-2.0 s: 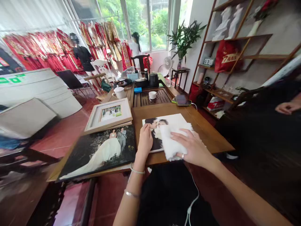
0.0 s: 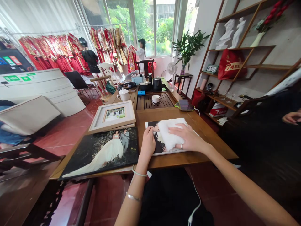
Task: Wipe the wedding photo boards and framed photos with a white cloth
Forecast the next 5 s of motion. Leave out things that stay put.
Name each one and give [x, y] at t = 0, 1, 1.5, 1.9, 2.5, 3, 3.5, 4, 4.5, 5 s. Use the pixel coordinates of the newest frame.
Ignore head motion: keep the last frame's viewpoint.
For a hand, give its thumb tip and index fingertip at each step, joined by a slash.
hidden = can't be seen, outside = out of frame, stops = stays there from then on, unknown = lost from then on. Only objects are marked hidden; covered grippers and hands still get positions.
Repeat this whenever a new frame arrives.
folded white cloth: [171, 135] [164, 139] [170, 128] [164, 140] [185, 128] [182, 129] [187, 149] [197, 132] [205, 134] [205, 134]
small white wedding photo board with stand: [171, 136] [173, 135] [171, 138] [173, 135] [171, 136] [171, 137] [170, 137] [164, 134] [159, 128] [184, 121]
left hand: [151, 134]/[155, 128] [151, 130]/[155, 128] [153, 129]/[152, 124] [151, 129]/[150, 123] [152, 133]/[153, 128] [155, 140]/[143, 133] [153, 140]/[151, 135] [147, 135]/[140, 130] [152, 137]/[141, 121] [154, 135]/[149, 131]
right hand: [174, 147]/[168, 134] [165, 152]/[159, 140] [168, 137]/[165, 128] [164, 154]/[158, 140] [186, 137]/[182, 127] [178, 138]/[177, 127] [192, 162]/[181, 148] [194, 142]/[193, 130] [162, 153]/[159, 141] [191, 128]/[196, 120]

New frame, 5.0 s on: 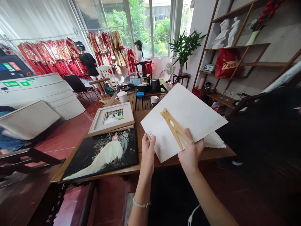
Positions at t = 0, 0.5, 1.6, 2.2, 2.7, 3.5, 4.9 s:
folded white cloth: [214, 141] [198, 135] hidden [202, 128] [200, 127] [188, 130] [175, 126]
small white wedding photo board with stand: [181, 121] [159, 126] [169, 138] stops
left hand: [153, 136]/[148, 132] [136, 132]/[138, 132] [147, 135]/[148, 134] unknown
right hand: [188, 128]/[193, 120] [199, 135]/[205, 123] unknown

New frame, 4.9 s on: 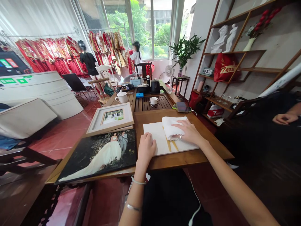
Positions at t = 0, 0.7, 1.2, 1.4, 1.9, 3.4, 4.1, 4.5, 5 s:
folded white cloth: [174, 127] [177, 128] [172, 142] [178, 144] [169, 125] [172, 145] [161, 133] [163, 139] [155, 129]
left hand: [153, 140]/[154, 136] [150, 137]/[152, 132] [150, 137]/[152, 133] [150, 137]/[152, 132] [150, 137]/[153, 133] [150, 137]/[153, 133] [150, 137]/[154, 133] [149, 137]/[153, 133] [146, 135]/[146, 127]
right hand: [174, 135]/[172, 126] [176, 136]/[175, 126] [176, 151]/[169, 141] [182, 152]/[176, 142] [166, 134]/[165, 124] [178, 155]/[169, 142] [166, 144]/[159, 135] [170, 146]/[162, 136] [158, 139]/[149, 130]

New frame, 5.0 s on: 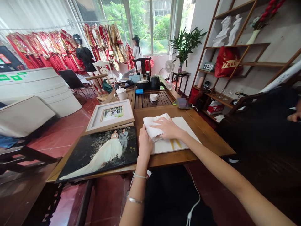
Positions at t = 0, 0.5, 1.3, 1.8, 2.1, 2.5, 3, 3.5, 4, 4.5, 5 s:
folded white cloth: [156, 126] [168, 147] [176, 122] [183, 138] [178, 120] [179, 135] [179, 122] [180, 127] [182, 127] [176, 122] [183, 135]
left hand: [147, 132]/[146, 124] [150, 130]/[153, 130] stops
right hand: [159, 136]/[149, 127] [173, 156]/[162, 143] [175, 132]/[172, 120] [186, 147]/[180, 137] [177, 127]/[175, 119] [183, 146]/[176, 136] [179, 128]/[176, 121] [180, 134]/[176, 127] [182, 137]/[178, 128] [175, 129]/[172, 122] [186, 143]/[180, 134]

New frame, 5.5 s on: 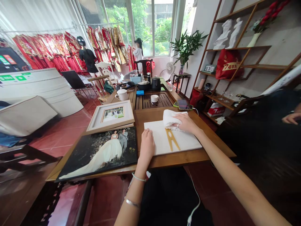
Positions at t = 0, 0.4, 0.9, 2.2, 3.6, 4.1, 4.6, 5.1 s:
folded white cloth: [174, 119] [174, 134] [177, 126] [173, 126] [163, 130] [170, 145] [162, 124] [164, 139]
right hand: [174, 124]/[171, 119] [178, 141]/[172, 134] [177, 133]/[175, 126] [172, 135]/[170, 127] [168, 137]/[162, 131] [179, 151]/[170, 145] [165, 131]/[158, 121] [175, 147]/[161, 138]

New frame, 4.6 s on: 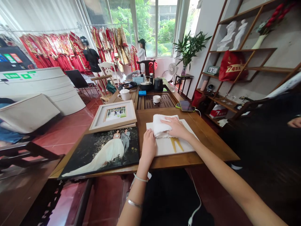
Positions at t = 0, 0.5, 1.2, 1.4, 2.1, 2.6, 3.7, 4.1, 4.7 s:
folded white cloth: [164, 125] [166, 140] [164, 128] [161, 123] [159, 137] [174, 142] [189, 143] [182, 131] [177, 122]
left hand: [153, 136]/[156, 132] [153, 138]/[156, 132] [153, 137]/[156, 132] [153, 136]/[156, 133] [146, 128]/[148, 126] [155, 135]/[157, 132] stops
right hand: [167, 132]/[161, 122] [177, 148]/[163, 139] [170, 134]/[161, 126] [162, 128]/[157, 121] [165, 146]/[155, 137] [182, 150]/[171, 140] [197, 150]/[186, 141] [188, 138]/[181, 130] [179, 127]/[175, 121]

